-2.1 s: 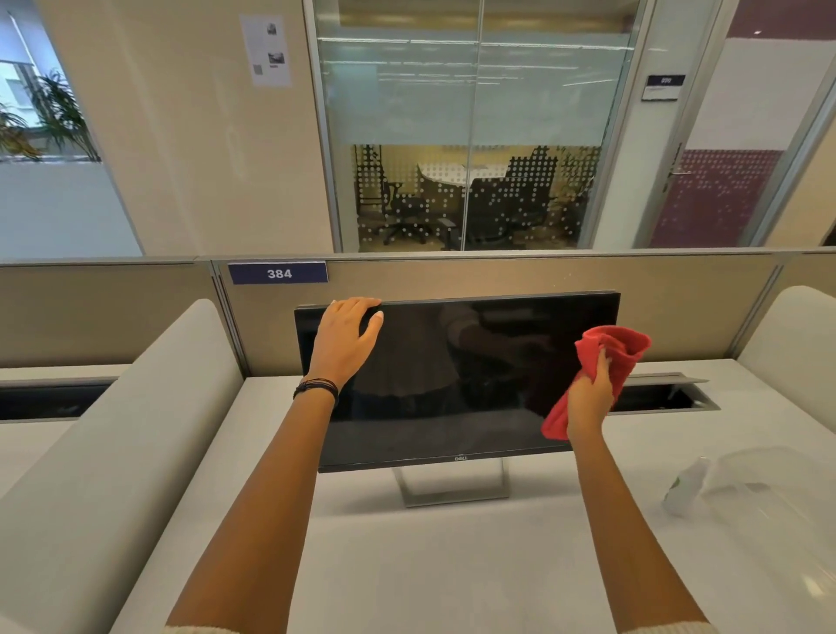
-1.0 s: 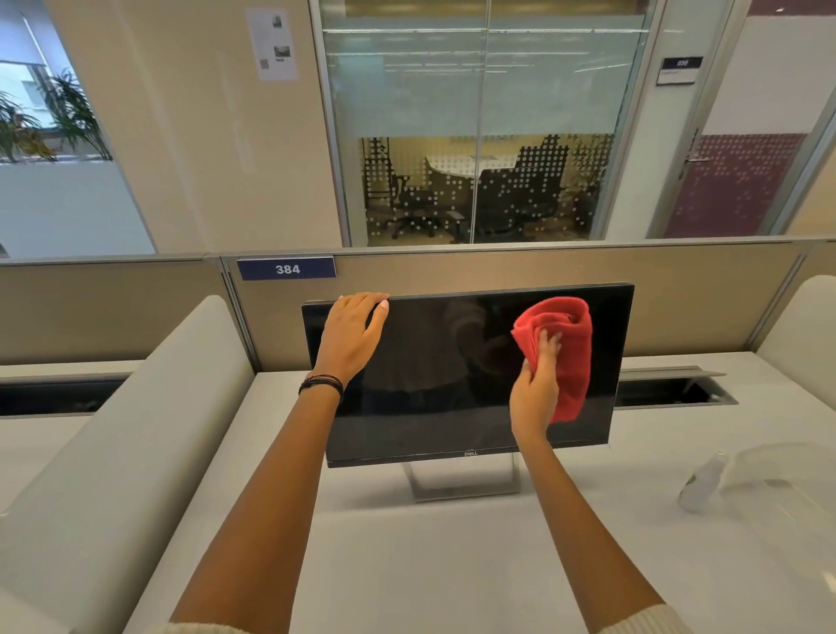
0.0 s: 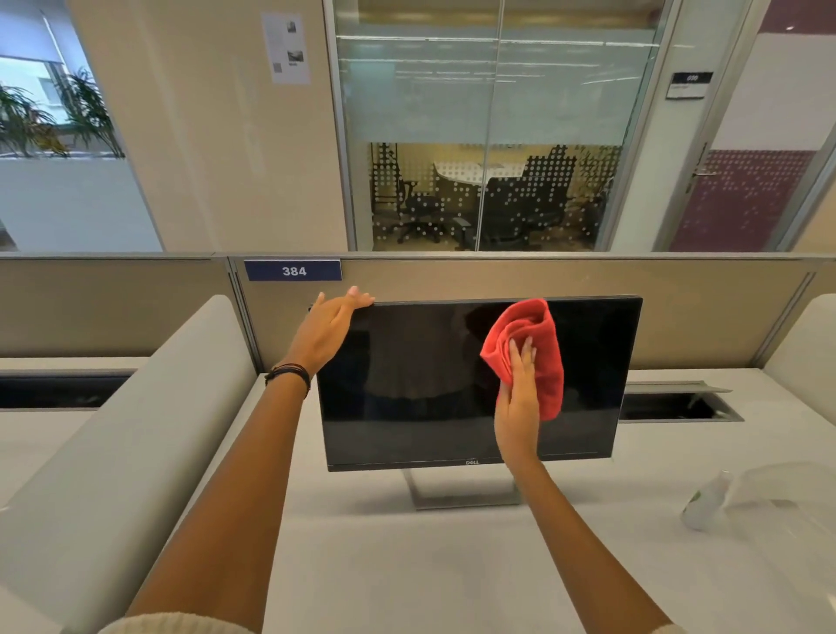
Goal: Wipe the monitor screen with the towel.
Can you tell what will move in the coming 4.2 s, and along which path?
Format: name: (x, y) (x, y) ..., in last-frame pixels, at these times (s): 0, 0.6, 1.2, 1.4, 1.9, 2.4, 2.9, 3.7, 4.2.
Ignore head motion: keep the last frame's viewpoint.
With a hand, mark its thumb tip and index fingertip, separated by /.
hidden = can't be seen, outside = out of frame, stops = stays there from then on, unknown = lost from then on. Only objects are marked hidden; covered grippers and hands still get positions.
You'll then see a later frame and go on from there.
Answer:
red towel: (526, 356) (495, 399) (487, 329) (479, 348) (496, 401) (448, 348) (469, 406) (440, 361) (472, 373)
left hand: (353, 293)/(373, 300) (353, 304)/(369, 297) (354, 306)/(368, 296) (357, 305)/(369, 297) (348, 307)/(360, 300) (338, 309)/(349, 297) stops
right hand: (495, 379)/(516, 343) (475, 431)/(465, 395) (462, 355)/(456, 316) (453, 375)/(445, 336) (475, 438)/(466, 395) (422, 371)/(415, 332) (452, 448)/(433, 406) (414, 395)/(403, 356) (451, 401)/(447, 362)

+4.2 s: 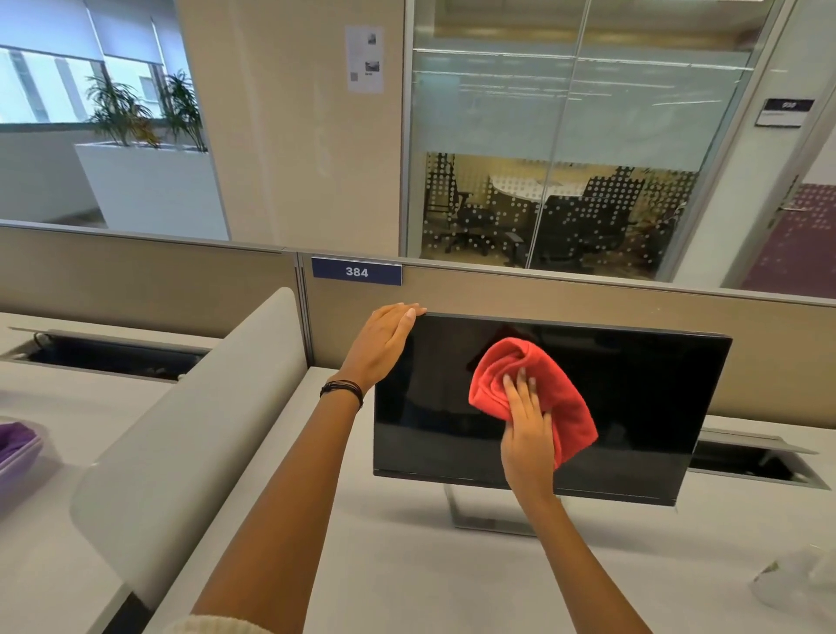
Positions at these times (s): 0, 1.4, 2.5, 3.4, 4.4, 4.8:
red towel: (534, 396) (449, 394) (496, 500) (481, 491) (652, 474) (702, 431)
left hand: (408, 316)/(419, 307) (404, 314)/(420, 308) (406, 315)/(419, 311) (481, 325)/(490, 315) (475, 320)/(483, 312) (474, 320)/(483, 312)
right hand: (508, 422)/(509, 382) (413, 431)/(406, 387) (477, 570)/(467, 516) (466, 557)/(460, 497) (661, 460)/(674, 441) (708, 410)/(704, 396)

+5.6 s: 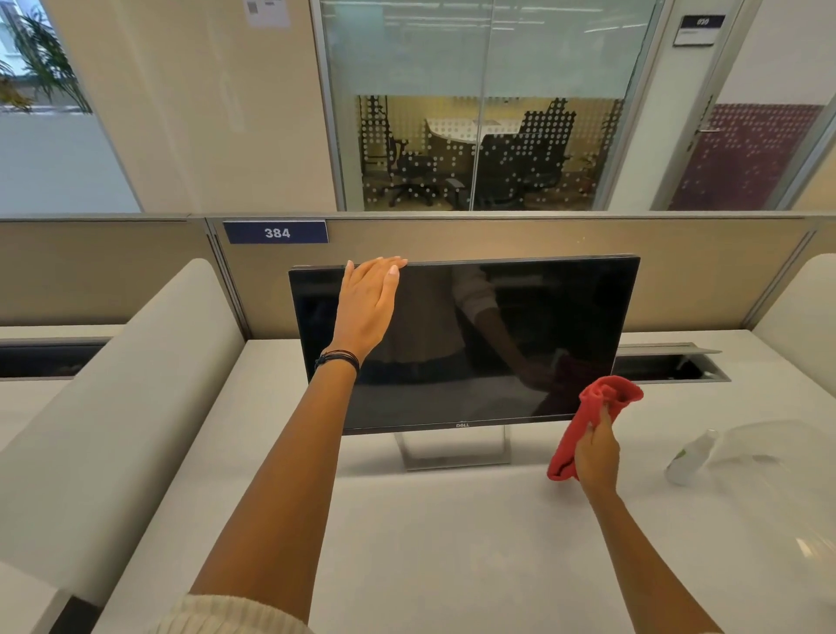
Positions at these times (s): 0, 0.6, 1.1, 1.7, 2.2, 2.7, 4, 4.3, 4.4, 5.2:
red towel: (588, 421) (512, 439) (441, 447) (424, 456) (571, 422) (555, 450) (432, 469) (462, 469) (473, 470) (528, 465)
left hand: (389, 267)/(401, 257) (388, 268)/(400, 259) (388, 269)/(400, 259) (385, 267)/(399, 258) (387, 269)/(400, 259) (388, 269)/(400, 259) (388, 270)/(400, 258) (389, 270)/(400, 259) (389, 270)/(400, 259) (410, 266)/(408, 259)
right hand: (598, 410)/(588, 420) (502, 430)/(506, 434) (441, 454)/(438, 433) (444, 430)/(438, 421) (602, 416)/(621, 403) (583, 409)/(572, 420) (417, 437)/(425, 433) (452, 438)/(454, 443) (464, 437)/(469, 439) (525, 424)/(532, 440)

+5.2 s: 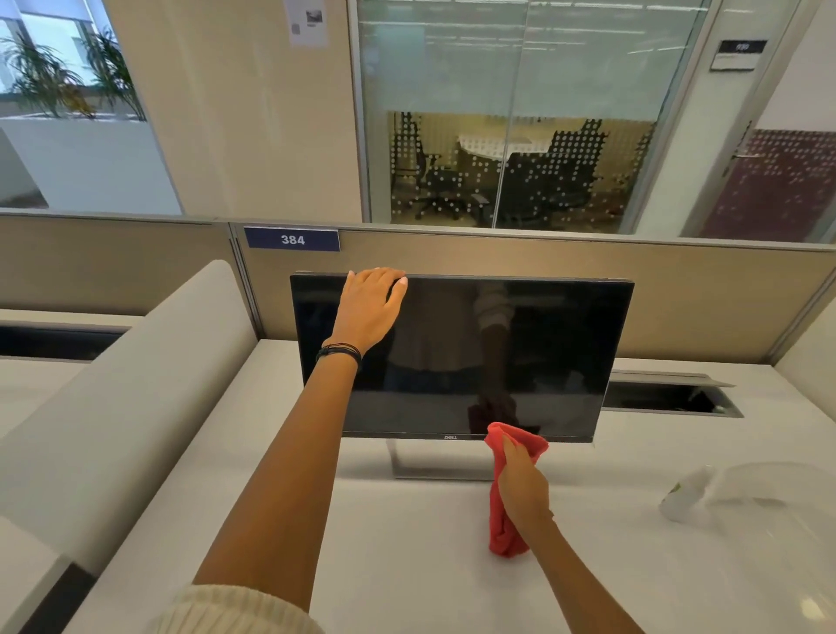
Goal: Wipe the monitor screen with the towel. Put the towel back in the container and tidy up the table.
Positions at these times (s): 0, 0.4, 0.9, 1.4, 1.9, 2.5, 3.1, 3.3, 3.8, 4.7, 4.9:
red towel: (512, 484) (419, 481) (405, 525) (521, 551) (611, 535) (714, 514) (800, 520) (823, 536) outside (803, 507) (801, 511)
left hand: (400, 278)/(402, 271) (398, 279)/(401, 268) (398, 285)/(399, 265) (455, 356)/(464, 338) (560, 467)/(578, 493) (718, 483)/(702, 473) (823, 489)/(801, 473) outside outside/(824, 483) (778, 476)/(787, 482) (780, 470)/(779, 476)
right hand: (511, 441)/(520, 459) (420, 447)/(424, 450) (395, 472)/(385, 457) (520, 496)/(508, 477) (638, 499)/(626, 478) (777, 527)/(779, 492) outside outside outside outside outside

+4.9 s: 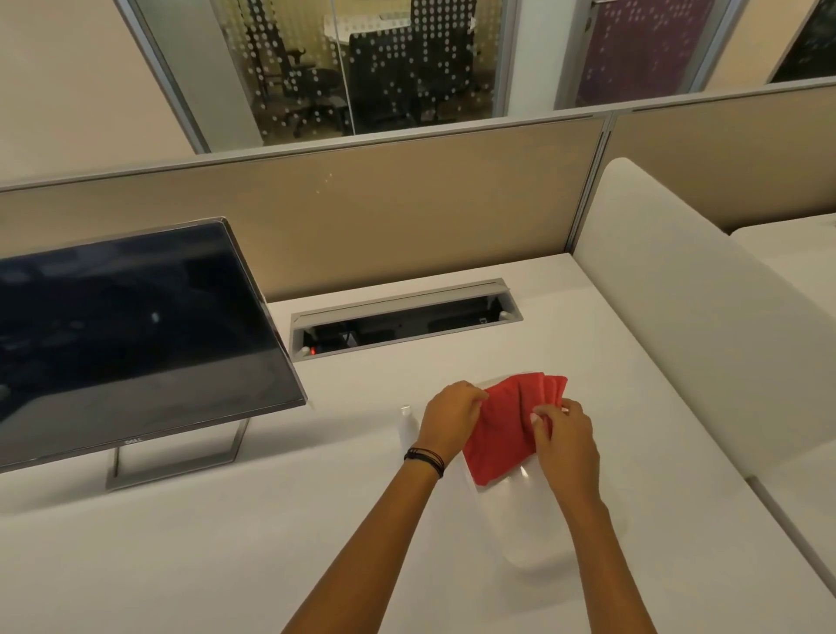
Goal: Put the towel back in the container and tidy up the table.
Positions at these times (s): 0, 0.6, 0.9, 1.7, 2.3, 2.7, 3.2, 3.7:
small white spray bottle: (409, 427) (399, 435) (397, 436) (385, 430) (396, 460) (395, 467) (539, 419) (549, 481)
left hand: (477, 394)/(486, 396) (370, 412)/(374, 397) (359, 434)/(362, 421) (347, 507)/(332, 453) (351, 515)/(333, 456) (350, 514)/(333, 455) (351, 514)/(334, 456) (347, 517)/(336, 462)
right hand: (537, 413)/(538, 410) (476, 447)/(466, 428) (420, 477)/(410, 442) (399, 436)/(385, 404) (404, 450)/(388, 437) (381, 486)/(382, 466) (518, 437)/(541, 405) (535, 494)/(549, 478)

